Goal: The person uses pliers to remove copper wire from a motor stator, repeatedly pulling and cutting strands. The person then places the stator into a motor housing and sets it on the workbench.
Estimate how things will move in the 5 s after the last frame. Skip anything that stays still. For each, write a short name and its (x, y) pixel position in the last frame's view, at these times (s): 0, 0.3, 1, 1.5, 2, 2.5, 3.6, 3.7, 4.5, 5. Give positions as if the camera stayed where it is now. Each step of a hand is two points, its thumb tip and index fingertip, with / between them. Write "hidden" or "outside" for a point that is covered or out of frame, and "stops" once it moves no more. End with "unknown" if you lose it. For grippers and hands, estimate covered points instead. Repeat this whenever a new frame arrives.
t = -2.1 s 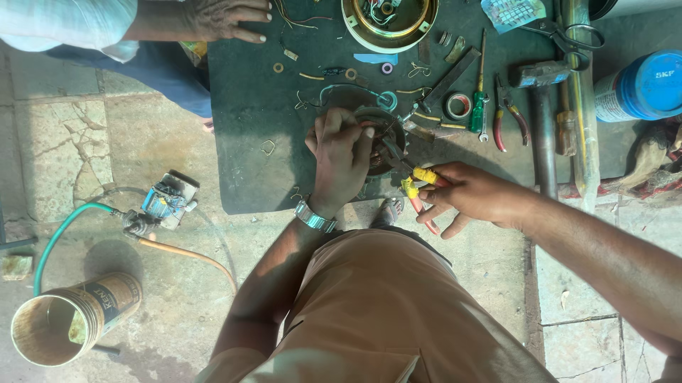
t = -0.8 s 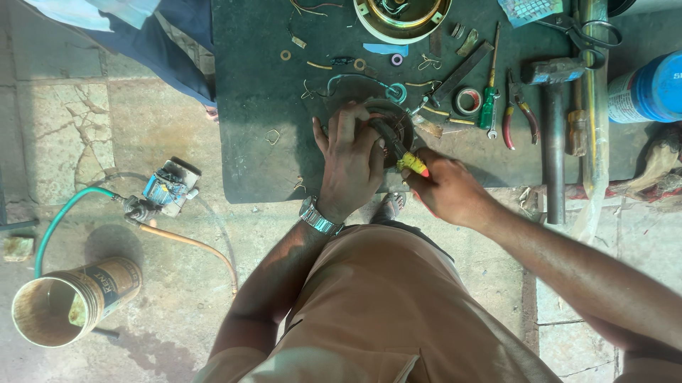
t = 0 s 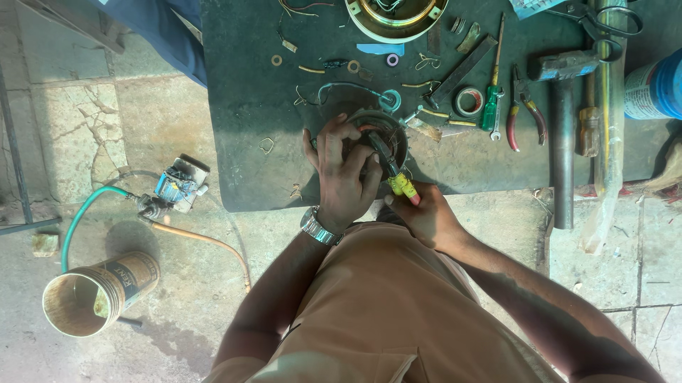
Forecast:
red and yellow handled pliers: (396, 179) (397, 178) (401, 175) (400, 177) (407, 171) (405, 166) (401, 177) (402, 178) (398, 177) (396, 180)
right hand: (388, 199)/(392, 201) (391, 195)/(395, 206) (401, 194)/(420, 207) (391, 199)/(402, 203) (418, 195)/(423, 189) (410, 187)/(428, 195) (397, 202)/(404, 201) (397, 199)/(405, 204) (398, 191)/(410, 198) (393, 198)/(399, 191)

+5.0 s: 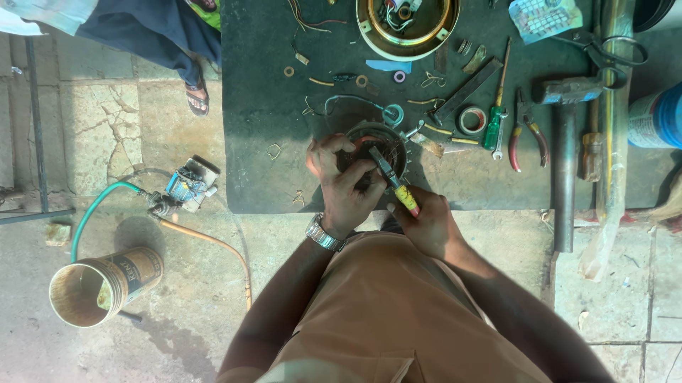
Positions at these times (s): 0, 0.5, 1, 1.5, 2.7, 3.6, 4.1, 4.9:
red and yellow handled pliers: (397, 187) (397, 183) (408, 195) (398, 193) (492, 153) (453, 145) stops
teal handled cable cutters: hidden hidden hidden (495, 66) (495, 66) (495, 66) (495, 66) (500, 118)
motor stator with copper windings: (376, 154) (376, 152) (376, 152) (377, 154) (377, 157) (388, 143) (363, 141) (364, 145)
left hand: (378, 176)/(375, 168) (374, 177)/(368, 170) (373, 178)/(365, 173) (374, 182)/(369, 176) (365, 162)/(355, 162) (392, 169)/(374, 81) (358, 147)/(336, 76) (364, 142)/(355, 117)
right hand: (394, 204)/(400, 198) (399, 204)/(408, 215) (416, 213)/(408, 214) (396, 211)/(406, 214) (483, 168)/(473, 159) (491, 151)/(497, 129) (516, 78)/(510, 59) (548, 126)/(554, 100)

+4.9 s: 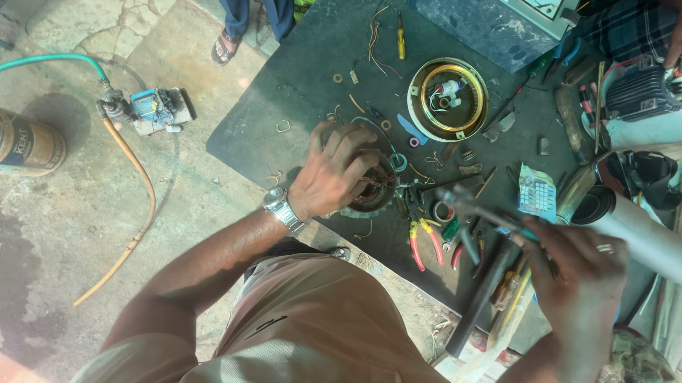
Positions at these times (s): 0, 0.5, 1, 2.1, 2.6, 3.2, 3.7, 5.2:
teal handled cable cutters: (488, 216) (402, 215) (371, 216) (367, 229) (373, 241) (373, 242) (381, 227) (388, 244)
motor stator with copper windings: (367, 183) (370, 182) (370, 175) (364, 169) (367, 169) (375, 175) (376, 175) (375, 185)
left hand: (365, 180)/(375, 157) (359, 192)/(375, 146) (364, 186)/(370, 148) (358, 183)/(366, 139) (360, 184)/(369, 135) (364, 190)/(378, 138) (364, 188)/(380, 138) (387, 157)/(391, 151)
right hand: (517, 238)/(530, 222) (439, 240)/(432, 215) (406, 226)/(409, 213) (340, 279)/(339, 283) (357, 286)/(363, 295) (365, 286)/(380, 283) (366, 264)/(384, 243) (391, 295)/(388, 272)

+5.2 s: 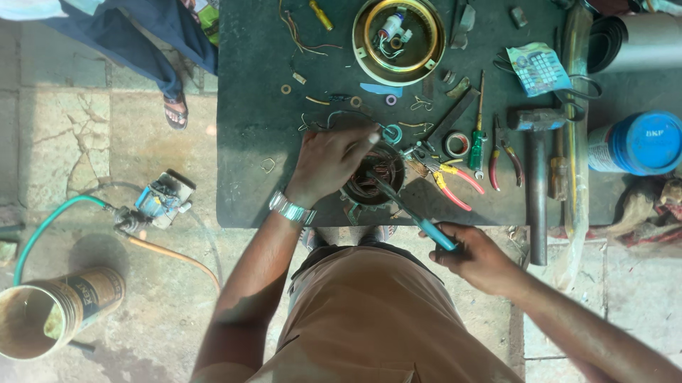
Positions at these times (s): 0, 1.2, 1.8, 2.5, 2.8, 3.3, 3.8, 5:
teal handled cable cutters: (413, 216) (422, 213) (439, 207) (421, 212) (419, 216) (414, 221) (420, 214) (408, 202)
motor stator with copper windings: (373, 176) (384, 176) (384, 175) (386, 172) (390, 172) (394, 177) (388, 171) (376, 168)
left hand: (373, 144)/(375, 134) (390, 144)/(381, 139) (391, 139)/(382, 135) (390, 135)/(381, 134) (392, 138)/(384, 136) (394, 142)/(387, 138) (367, 123)/(368, 116) (376, 197)/(382, 148)
right hand: (436, 260)/(425, 241) (443, 251)/(437, 219) (481, 234)/(454, 190) (448, 259)/(443, 245) (447, 262)/(442, 246) (425, 244)/(436, 221) (437, 240)/(437, 202) (438, 224)/(437, 213)

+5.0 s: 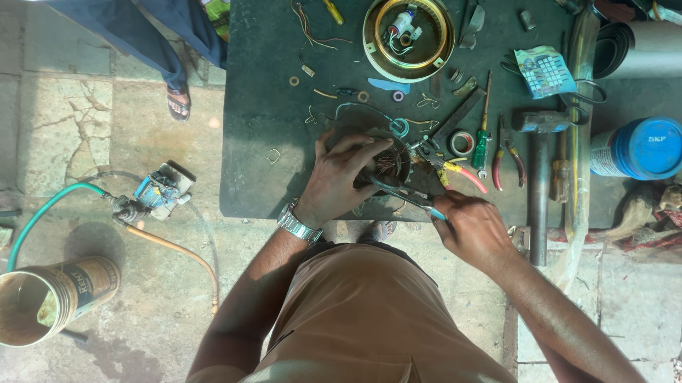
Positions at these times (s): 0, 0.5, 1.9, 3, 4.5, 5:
teal handled cable cutters: (410, 197) (386, 192) (371, 205) (452, 227) (513, 180) (522, 216)
left hand: (380, 191)/(388, 141) (371, 188)/(383, 146) (366, 215)/(358, 208) (385, 216)/(392, 252) (383, 174)/(359, 120) (376, 170)/(366, 127)
right hand: (440, 220)/(440, 209) (434, 224)/(444, 214) (400, 245)/(411, 244) (420, 224)/(407, 228) (477, 199)/(490, 174) (446, 168)/(456, 138)

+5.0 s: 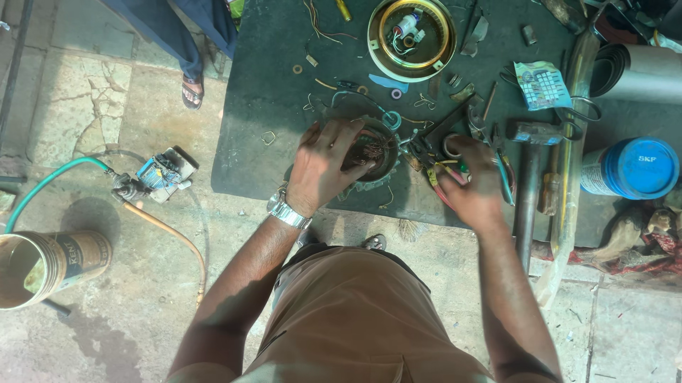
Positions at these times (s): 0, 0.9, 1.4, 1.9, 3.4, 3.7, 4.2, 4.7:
teal handled cable cutters: (493, 156) (493, 156) (493, 156) (493, 156) (517, 156) (519, 155) (523, 183) (479, 202)
left hand: (367, 166)/(359, 120) (349, 150)/(354, 123) (352, 152)/(356, 131) (371, 182)/(375, 118) (375, 166)/(370, 144) (370, 160)/(368, 147) (373, 147)/(371, 145) (366, 160)/(361, 161)
right hand: (437, 171)/(448, 142) (366, 162)/(366, 118) (390, 140)/(385, 119) (441, 140)/(451, 112) (489, 182)/(508, 153) (497, 178)/(499, 172) (484, 206)/(491, 207) (455, 223)/(463, 225)

